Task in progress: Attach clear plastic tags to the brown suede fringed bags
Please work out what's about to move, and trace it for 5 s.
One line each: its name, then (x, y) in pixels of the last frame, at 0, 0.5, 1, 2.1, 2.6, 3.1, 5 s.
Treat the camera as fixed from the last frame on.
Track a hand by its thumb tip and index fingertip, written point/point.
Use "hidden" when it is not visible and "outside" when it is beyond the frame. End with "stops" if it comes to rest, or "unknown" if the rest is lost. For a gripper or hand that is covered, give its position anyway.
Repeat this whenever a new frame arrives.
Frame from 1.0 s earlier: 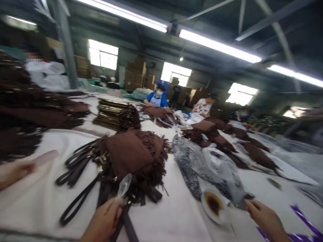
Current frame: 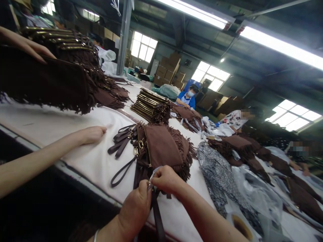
brown tassel in clear plastic sleeve: (152, 180) (153, 180) (153, 191) (165, 203) (164, 204) (160, 198) (185, 200)
left hand: (148, 189)/(149, 186) (151, 187)/(153, 192) (156, 188)/(155, 199) (162, 192)/(159, 203) (161, 190)/(159, 195) (162, 192)/(160, 197) unknown
right hand: (155, 182)/(155, 187) (158, 186)/(156, 191) (160, 195)/(161, 192) (168, 190)/(165, 191) (165, 193)/(162, 195) (162, 194)/(159, 195) (184, 189)/(180, 192)

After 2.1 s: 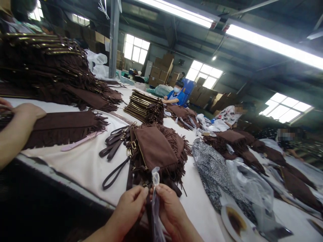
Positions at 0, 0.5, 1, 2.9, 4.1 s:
brown tassel in clear plastic sleeve: (155, 200) (154, 202) (151, 196) (175, 197) (190, 180)
left hand: (151, 190)/(149, 202) (151, 188)/(149, 194) (152, 190)/(150, 195) unknown
right hand: (157, 187)/(155, 188) (155, 190)/(152, 193) (152, 192)/(149, 194) (174, 185)/(171, 189) (168, 191)/(169, 193)

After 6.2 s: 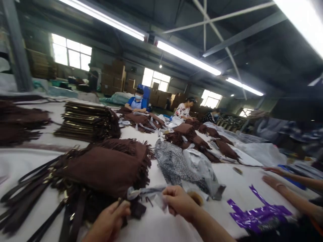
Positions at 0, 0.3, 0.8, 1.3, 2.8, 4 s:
clear plastic sleeve: (159, 201) (126, 222) (129, 224) outside outside (112, 226)
left hand: (129, 202)/(129, 211) (124, 216)/(125, 215) (123, 214)/(123, 225) (126, 217)/(120, 229) (129, 211)/(119, 227) (113, 209)/(114, 223)
right hand: (163, 197)/(162, 202) (128, 207)/(129, 207) (134, 218)/(133, 224) outside (127, 240)/outside (116, 215)/(117, 227)

